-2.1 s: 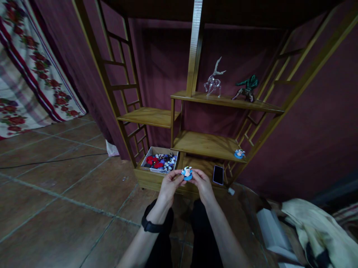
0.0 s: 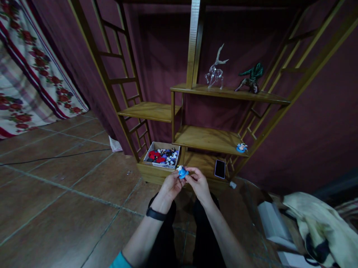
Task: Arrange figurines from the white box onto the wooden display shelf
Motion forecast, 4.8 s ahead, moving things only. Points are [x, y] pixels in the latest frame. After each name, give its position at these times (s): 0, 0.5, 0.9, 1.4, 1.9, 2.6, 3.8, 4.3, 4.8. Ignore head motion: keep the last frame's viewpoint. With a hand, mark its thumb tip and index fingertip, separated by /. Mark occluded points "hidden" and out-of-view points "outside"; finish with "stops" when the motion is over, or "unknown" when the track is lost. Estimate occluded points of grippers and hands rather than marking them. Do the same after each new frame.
small cartoon figurine on a blue base: [182, 172] [184, 171] [186, 170] [187, 166] [188, 160] [188, 149] hidden [182, 131] [181, 130]
left hand: [183, 172]/[184, 168] [183, 172]/[183, 170] [183, 171]/[182, 169] [185, 167]/[183, 165] [186, 161]/[184, 159] [187, 149]/[185, 148] [178, 157]/[177, 155] [173, 165]/[173, 165] [171, 169]/[171, 169]
right hand: [187, 176]/[186, 171] [190, 175]/[189, 171] [191, 174]/[190, 169] [192, 168]/[191, 164] [192, 162]/[191, 158] [188, 150]/[188, 148] unknown

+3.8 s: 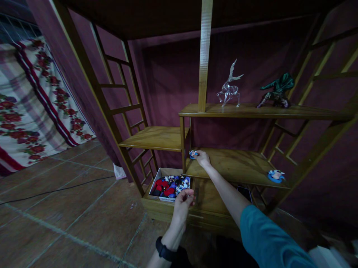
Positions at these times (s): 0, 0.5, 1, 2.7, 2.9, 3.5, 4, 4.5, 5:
small white and blue cartoon figurine: hidden hidden hidden hidden hidden hidden [159, 179] [150, 182] [144, 186]
left hand: [195, 196]/[193, 193] [189, 209]/[188, 207] [187, 214]/[186, 213] [152, 189]/[149, 189] [148, 188]/[144, 186] [146, 189]/[143, 187] [152, 182]/[153, 182] [150, 182]/[149, 183] [143, 186]/[143, 186]

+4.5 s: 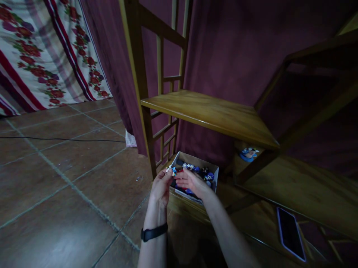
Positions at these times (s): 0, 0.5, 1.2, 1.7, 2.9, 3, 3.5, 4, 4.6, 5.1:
small white and blue cartoon figurine: [172, 170] [161, 172] [162, 173] [166, 173] [173, 173] [177, 173] [184, 172] [187, 172] stops
round blue figurine base: hidden hidden hidden hidden [189, 178] [190, 177] [193, 178] [196, 180] [194, 180] [192, 180]
left hand: [172, 171]/[170, 172] [161, 172]/[161, 172] [161, 172]/[162, 172] [164, 172]/[165, 172] [172, 172]/[173, 172] [177, 173]/[176, 172] [188, 175]/[186, 173] [191, 176]/[188, 174] stops
right hand: [185, 169]/[177, 174] [193, 181]/[188, 179] [191, 179]/[189, 180] [185, 180]/[188, 179] [192, 177]/[191, 174] [194, 178]/[194, 174] [196, 178]/[193, 177] [200, 181]/[197, 180] [197, 180]/[194, 180] [194, 178]/[192, 179]

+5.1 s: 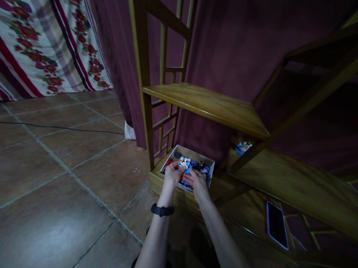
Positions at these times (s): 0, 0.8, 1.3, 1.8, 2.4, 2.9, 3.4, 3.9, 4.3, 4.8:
small white and blue cartoon figurine: [185, 162] [184, 162] [185, 163] [193, 172] [206, 177] [210, 179] [209, 177] [207, 178] [205, 176] [202, 177]
round blue figurine base: [188, 170] [187, 168] [188, 169] [195, 178] [202, 178] [204, 177] [203, 176] [201, 176] [201, 180] [201, 183]
left hand: [188, 167]/[185, 163] [186, 165]/[184, 162] [188, 167]/[186, 163] [197, 176]/[194, 169] [209, 182]/[204, 172] [208, 181]/[205, 178] [205, 178]/[204, 177] [204, 179]/[202, 178] [200, 175]/[198, 176] [200, 179]/[198, 176]
right hand: [190, 168]/[188, 169] [186, 168]/[184, 169] [188, 170]/[187, 169] [198, 180]/[197, 177] [207, 182]/[205, 176] [207, 183]/[207, 176] [209, 180]/[207, 174] [205, 180]/[205, 175] stops

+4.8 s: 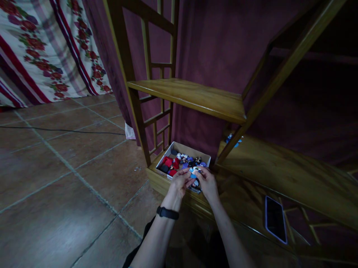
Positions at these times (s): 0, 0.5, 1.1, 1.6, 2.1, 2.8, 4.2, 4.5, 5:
round blue figurine base: [194, 176] [190, 174] [192, 175] [193, 174] [191, 174] [190, 174] [189, 173] [187, 171] [189, 175]

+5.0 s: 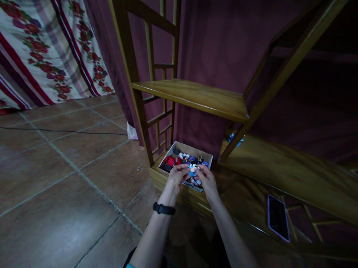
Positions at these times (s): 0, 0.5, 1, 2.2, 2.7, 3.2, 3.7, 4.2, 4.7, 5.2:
small white and blue cartoon figurine: [193, 169] [192, 168] [191, 168] [196, 192] [210, 244] [213, 251] [214, 238] [213, 243] stops
round blue figurine base: [192, 173] [192, 173] [191, 173] [195, 200] [208, 259] [213, 265] [214, 250] [212, 255] [215, 255] [216, 254]
left hand: [191, 169]/[189, 167] [189, 169]/[189, 167] [189, 168]/[188, 167] [194, 193]/[191, 191] [205, 247]/[202, 239] [208, 257]/[206, 244] [210, 245]/[207, 235] [211, 248]/[206, 238] [215, 259]/[211, 239] [217, 262]/[214, 239]
right hand: [198, 170]/[197, 166] [198, 170]/[197, 167] [196, 170]/[195, 167] [202, 196]/[200, 194] [224, 263]/[217, 249] outside/[221, 254] [224, 249]/[219, 238] [221, 252]/[217, 240] [222, 251]/[217, 238] [225, 256]/[219, 240]

